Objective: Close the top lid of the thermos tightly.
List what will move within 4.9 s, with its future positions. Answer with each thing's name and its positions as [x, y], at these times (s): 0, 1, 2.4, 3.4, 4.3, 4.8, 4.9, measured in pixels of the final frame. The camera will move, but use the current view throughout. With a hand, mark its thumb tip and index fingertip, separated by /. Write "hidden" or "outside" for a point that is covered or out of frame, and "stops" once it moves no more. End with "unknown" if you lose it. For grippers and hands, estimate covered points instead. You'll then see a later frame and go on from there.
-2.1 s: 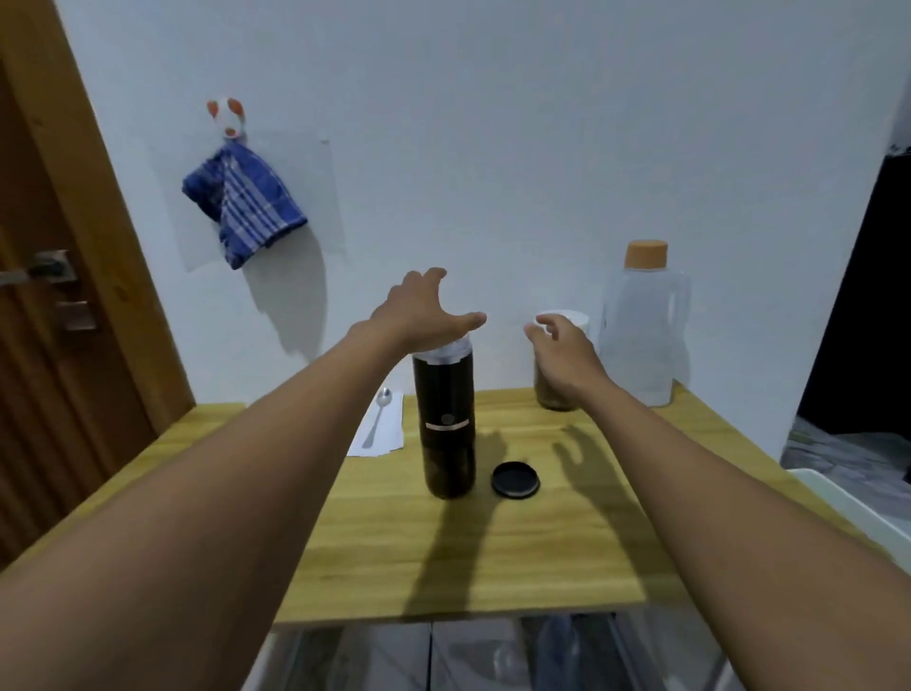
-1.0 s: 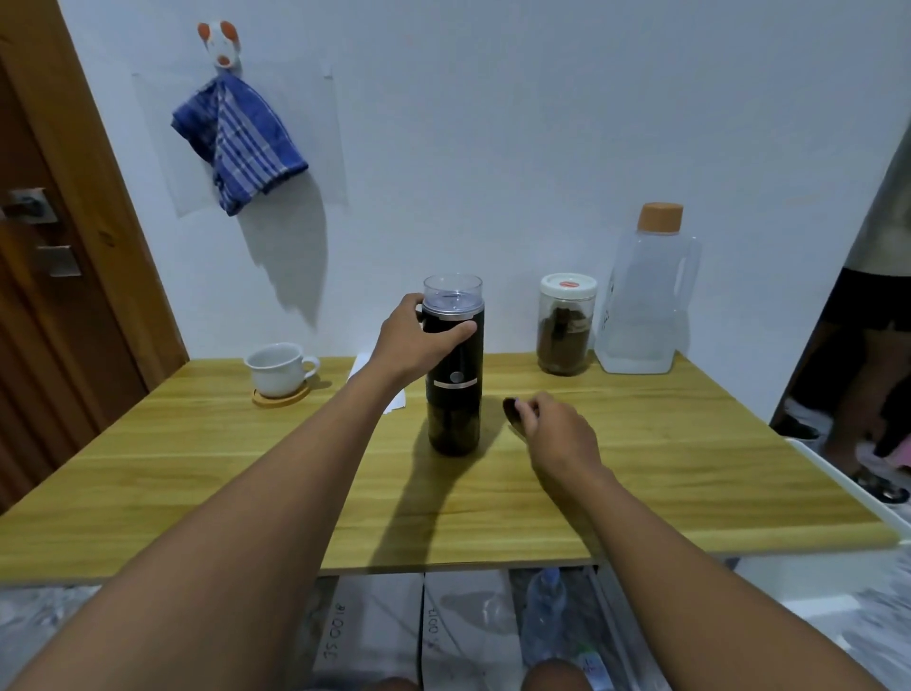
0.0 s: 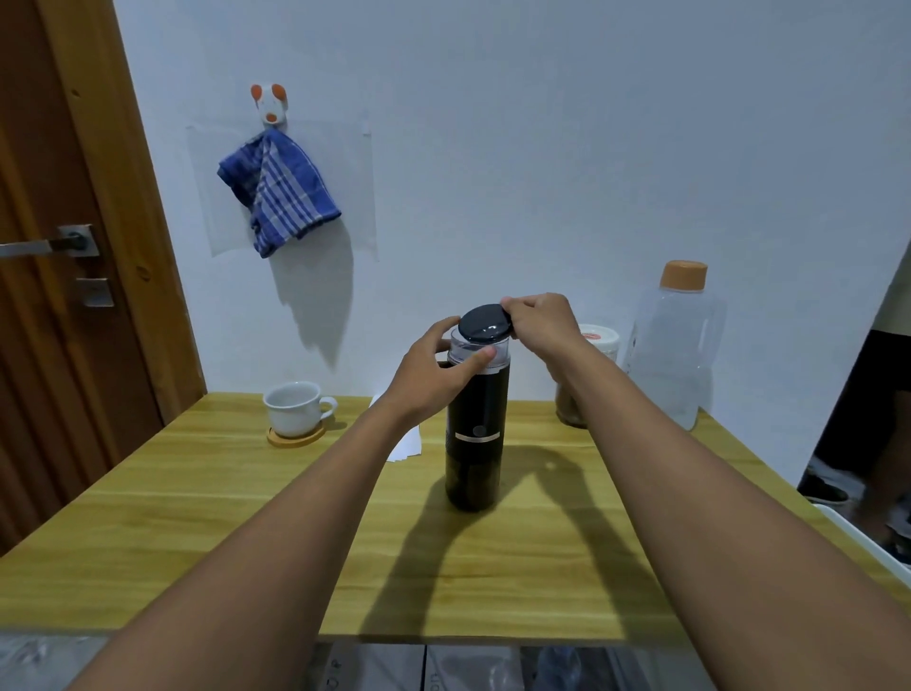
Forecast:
left hand: [490, 348]/[464, 314] [467, 330]/[460, 315] [457, 326]/[462, 331] [456, 326]/[470, 321] [482, 389]/[483, 380] stops
right hand: [506, 296]/[496, 313] [499, 311]/[489, 320] [492, 332]/[487, 318] [491, 358]/[487, 342] [473, 432]/[491, 393] stops

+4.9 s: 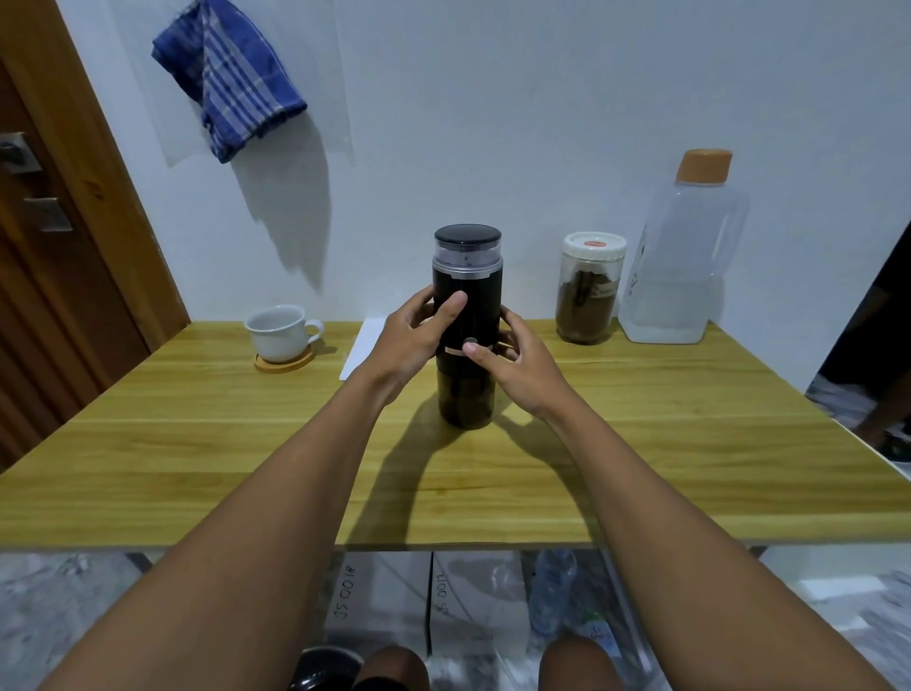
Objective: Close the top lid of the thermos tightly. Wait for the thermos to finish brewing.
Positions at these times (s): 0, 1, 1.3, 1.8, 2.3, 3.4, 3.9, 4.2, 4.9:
left hand: [471, 294]/[470, 286] [431, 410]/[417, 398] stops
right hand: [464, 343]/[487, 305] [510, 411]/[526, 388] stops

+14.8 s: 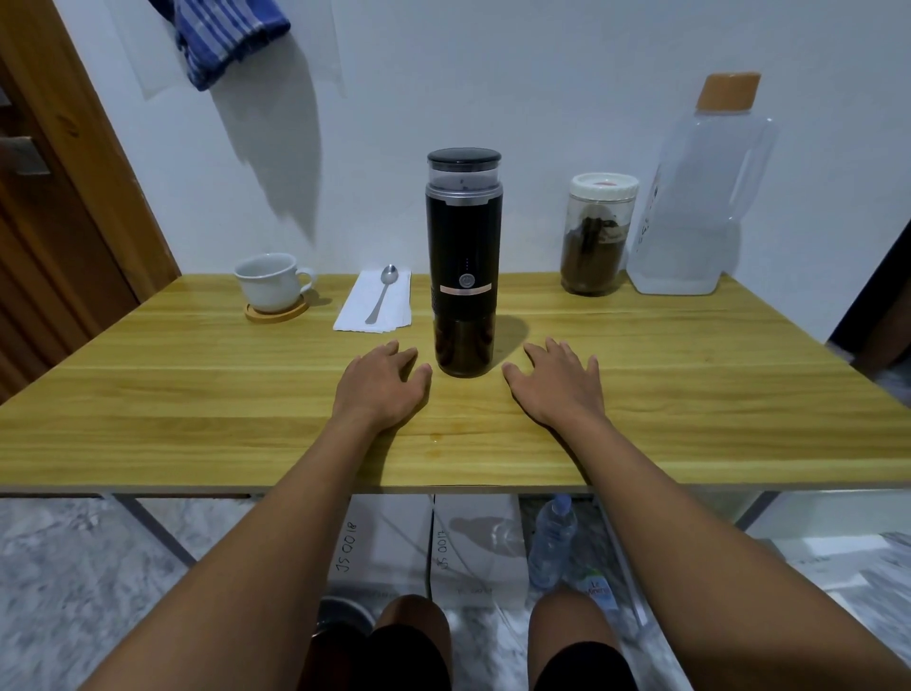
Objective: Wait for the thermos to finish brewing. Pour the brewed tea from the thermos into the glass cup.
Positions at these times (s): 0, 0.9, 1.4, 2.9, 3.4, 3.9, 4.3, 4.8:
round black lid: [464, 157] [464, 157] [464, 157] [464, 157] [465, 160] [464, 159] [418, 125] [368, 100]
black thermos body: [464, 242] [464, 242] [464, 242] [463, 243] [466, 245] [464, 243] [445, 220] [415, 195]
smoky brown glass cup: [464, 348] [464, 348] [464, 348] [464, 351] [465, 352] [465, 353] [468, 345] [471, 328]
left hand: [428, 364]/[414, 345] [437, 378]/[418, 353] [445, 289]/[427, 281] [487, 242]/[456, 229] [494, 274]/[471, 247] [493, 268]/[472, 240] [480, 227]/[457, 213] [453, 195]/[429, 190]
right hand: [508, 361]/[528, 341] [510, 369]/[522, 349] [477, 317]/[493, 289] [438, 333]/[474, 295] [430, 329]/[467, 306] [433, 333]/[468, 306] [435, 329]/[464, 294] [438, 322]/[467, 291]

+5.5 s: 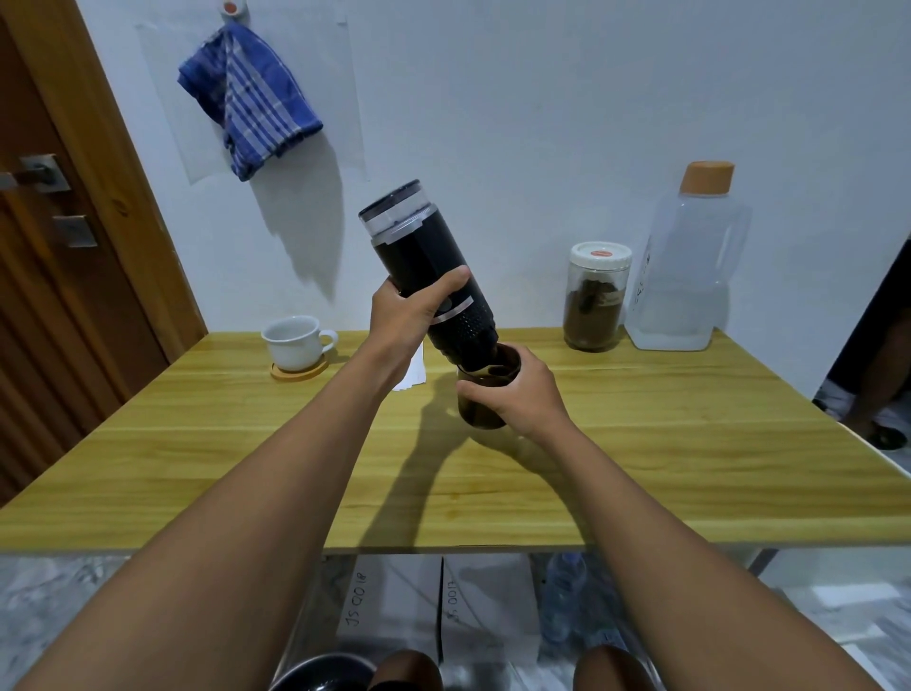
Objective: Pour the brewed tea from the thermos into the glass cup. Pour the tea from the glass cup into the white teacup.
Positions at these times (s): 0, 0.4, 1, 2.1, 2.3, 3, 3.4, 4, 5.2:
round black lid: [389, 198] [375, 192] [435, 270] [450, 277] stops
black thermos body: [430, 279] [423, 269] [444, 335] stops
smoky brown glass cup: [487, 386] [490, 384] [517, 373] [493, 364] [432, 353] [346, 342] [346, 332] [356, 349] [331, 368]
white teacup: [293, 343] [293, 343] [293, 343] [293, 343] [293, 343] [292, 340] [295, 339] [289, 362] [275, 421]
round wooden coaster: [299, 370] [299, 370] [299, 370] [299, 370] [299, 370] [307, 374] [311, 376] [308, 403] [298, 466]
left hand: [462, 275]/[443, 267] [455, 264]/[436, 259] [475, 345]/[443, 321] [457, 359]/[410, 321] [389, 364]/[344, 330] [318, 361]/[255, 339] [323, 355]/[275, 340] [315, 381]/[267, 358] [301, 448]/[251, 412]
right hand: [457, 388]/[484, 354] [458, 385]/[488, 351] [488, 375]/[529, 334] [464, 369]/[493, 327] [401, 357]/[431, 311] [313, 341]/[351, 302] [316, 330]/[352, 296] [324, 349]/[362, 311] [306, 402]/[320, 334]

